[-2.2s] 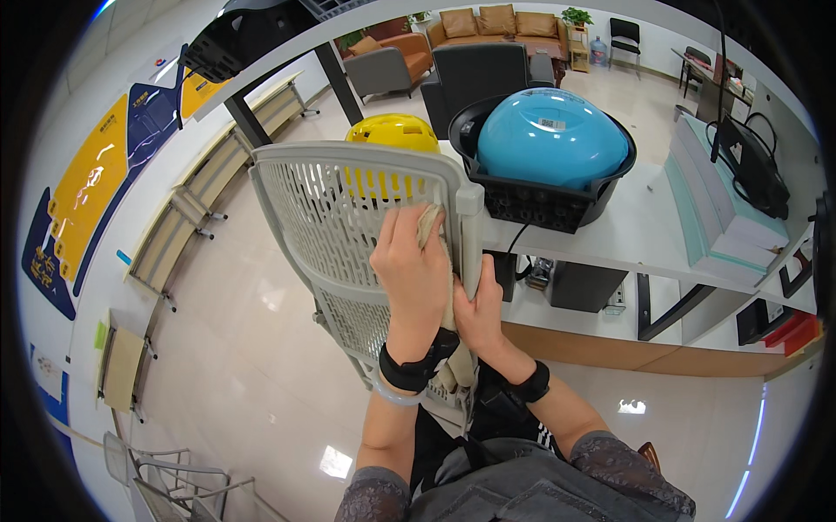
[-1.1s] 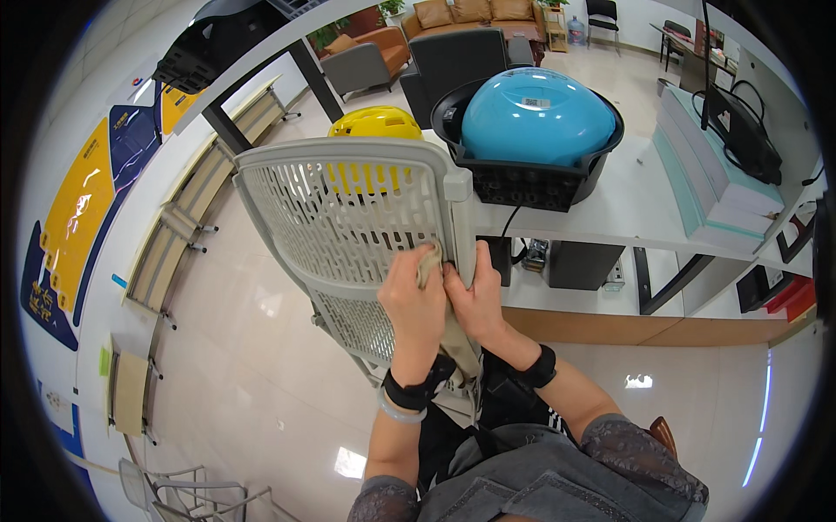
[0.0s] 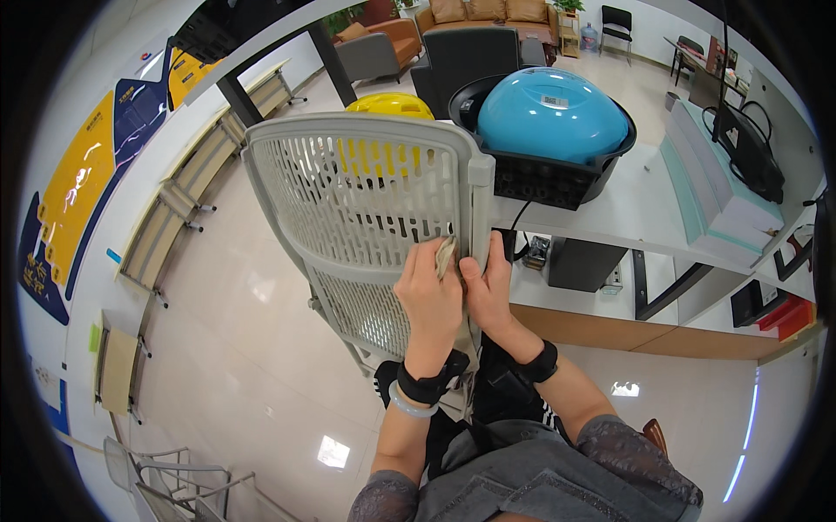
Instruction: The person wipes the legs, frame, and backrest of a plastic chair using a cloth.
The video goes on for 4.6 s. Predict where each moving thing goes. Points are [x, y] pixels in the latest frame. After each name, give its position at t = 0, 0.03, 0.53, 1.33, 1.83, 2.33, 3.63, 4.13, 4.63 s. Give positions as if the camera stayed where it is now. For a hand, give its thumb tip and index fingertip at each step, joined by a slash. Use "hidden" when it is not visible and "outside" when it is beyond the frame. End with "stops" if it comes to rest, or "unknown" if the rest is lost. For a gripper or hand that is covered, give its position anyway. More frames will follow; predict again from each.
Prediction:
beige striped cloth: [445, 256] [445, 256] [447, 261] [454, 252] [452, 338] [457, 332] [460, 344] stops
left hand: [449, 258]/[444, 247] [449, 255]/[444, 244] [453, 257]/[443, 250] [445, 259]/[448, 242] [433, 272]/[429, 261] [445, 262]/[436, 264] [443, 279]/[441, 266] [443, 260]/[437, 255] [438, 278]/[434, 267]

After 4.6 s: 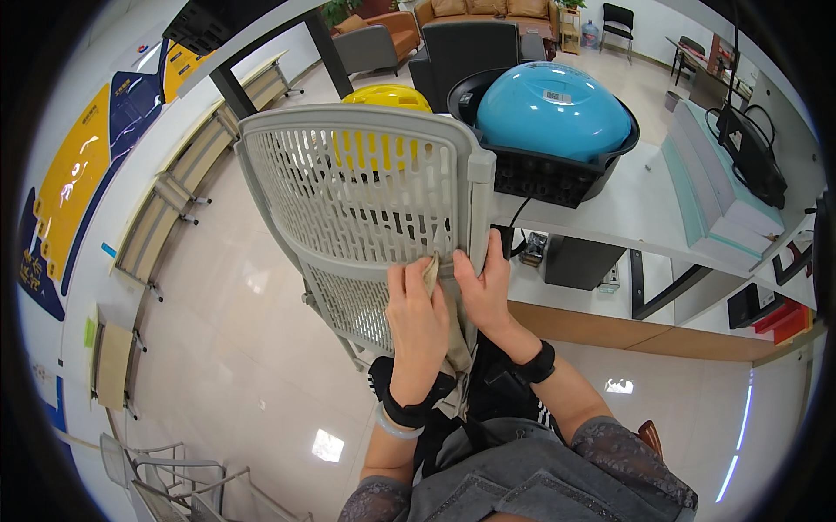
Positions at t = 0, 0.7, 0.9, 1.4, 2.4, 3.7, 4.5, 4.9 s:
beige striped cloth: [456, 339] [459, 333] [460, 334] [454, 331] [460, 323] [459, 328] [460, 324] [454, 316]
left hand: [435, 276]/[431, 265] [434, 273]/[431, 254] [432, 268]/[433, 251] [429, 262]/[419, 259] [439, 234]/[429, 220] [440, 242]/[432, 239] [437, 241]/[427, 238] [429, 233]/[422, 226]

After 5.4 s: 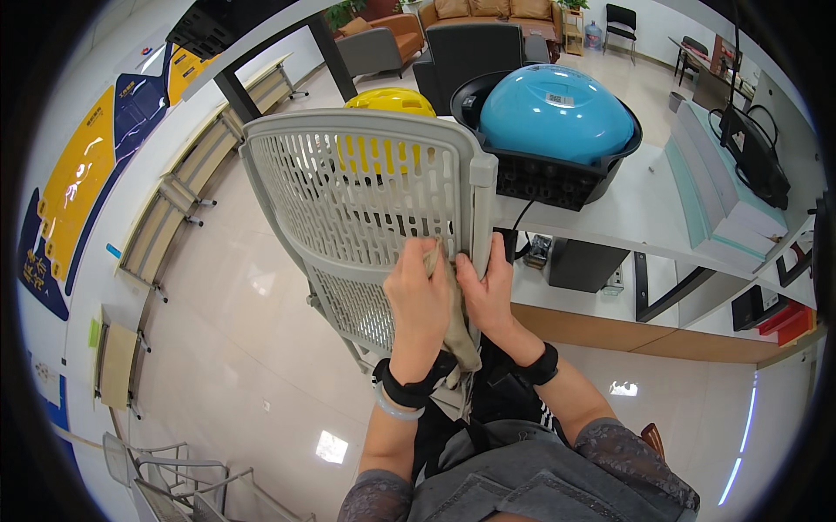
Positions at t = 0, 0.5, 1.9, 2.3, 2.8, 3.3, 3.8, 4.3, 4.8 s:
gray perforated plastic folding chair: [366, 270] [365, 271] [359, 259] [360, 259] [361, 262] [362, 262] [346, 273] [400, 241] [454, 228]
beige striped cloth: [456, 326] [454, 343] [472, 314] [466, 307] [456, 312] [459, 308] [474, 269] [528, 258] [571, 251]
left hand: [438, 249]/[431, 248] [442, 251]/[434, 246] [440, 289]/[421, 267] [438, 286]/[421, 266] [427, 283]/[420, 265] [419, 282]/[420, 265] [385, 358]/[364, 343] [443, 492]/[452, 490] [415, 505]/[446, 503]
right hand: [459, 256]/[473, 247] [461, 256]/[476, 240] [473, 223]/[456, 204] [471, 237]/[453, 215] [468, 242]/[452, 228] [468, 240]/[452, 225] [483, 169]/[468, 137] [527, 152]/[543, 94] [547, 162]/[591, 97]

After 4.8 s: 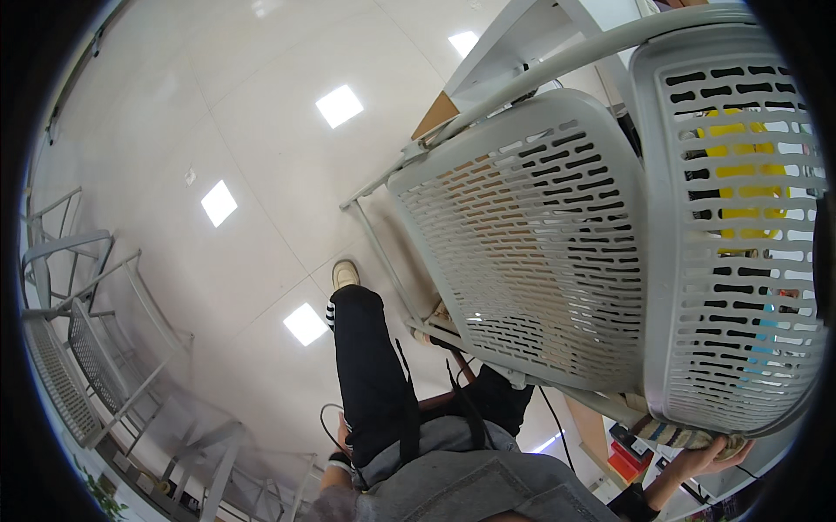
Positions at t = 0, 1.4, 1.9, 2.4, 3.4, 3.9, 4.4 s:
gray perforated plastic folding chair: [627, 248] [671, 424] [677, 427] [674, 389] [672, 346] [690, 404] [681, 389]
beige striped cloth: [679, 436] [677, 449] [663, 459] [670, 435] [657, 399] [662, 429] [654, 420]
right hand: [728, 433]/[750, 434] [716, 424]/[742, 441] [730, 421]/[744, 430] [737, 405]/[739, 410] [717, 367]/[729, 368] [747, 392]/[755, 395] [743, 384]/[753, 389]

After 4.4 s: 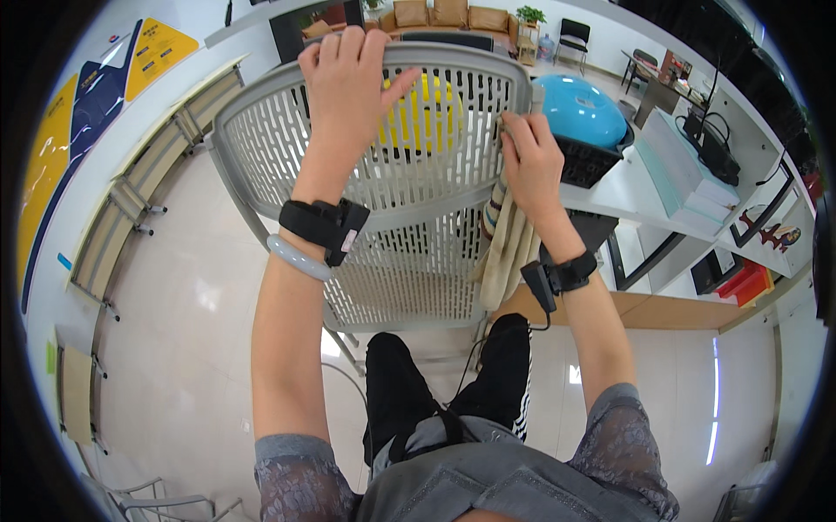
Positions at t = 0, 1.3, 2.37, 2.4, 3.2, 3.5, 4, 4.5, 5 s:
gray perforated plastic folding chair: [388, 219] [387, 202] stops
beige striped cloth: [506, 238] [500, 204] [496, 209] [496, 209] [494, 207] [492, 225] [488, 210] stops
right hand: [509, 133]/[508, 121] [506, 89]/[507, 87] [509, 106]/[517, 101] [510, 104]/[519, 100] [507, 103]/[509, 95] [504, 129]/[508, 125] [513, 108]/[519, 108] [509, 104]/[515, 101] [506, 103]/[510, 98]

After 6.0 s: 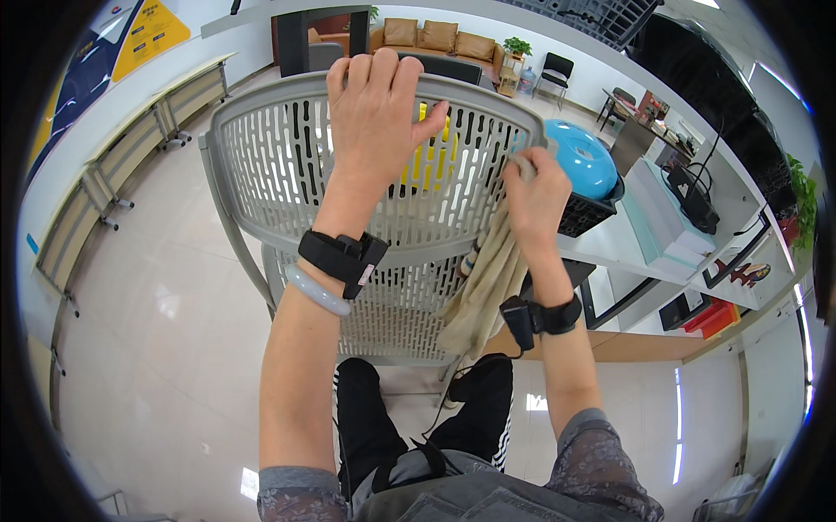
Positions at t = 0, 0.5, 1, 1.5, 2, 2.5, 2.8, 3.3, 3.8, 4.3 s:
right hand: [517, 164]/[521, 159] [519, 146]/[523, 143] [506, 184]/[511, 181] [507, 183]/[514, 187] [507, 187]/[514, 191] [509, 182]/[516, 180] [510, 181]/[518, 178] [509, 180]/[516, 180] [513, 175]/[519, 173] [510, 173]/[515, 172]

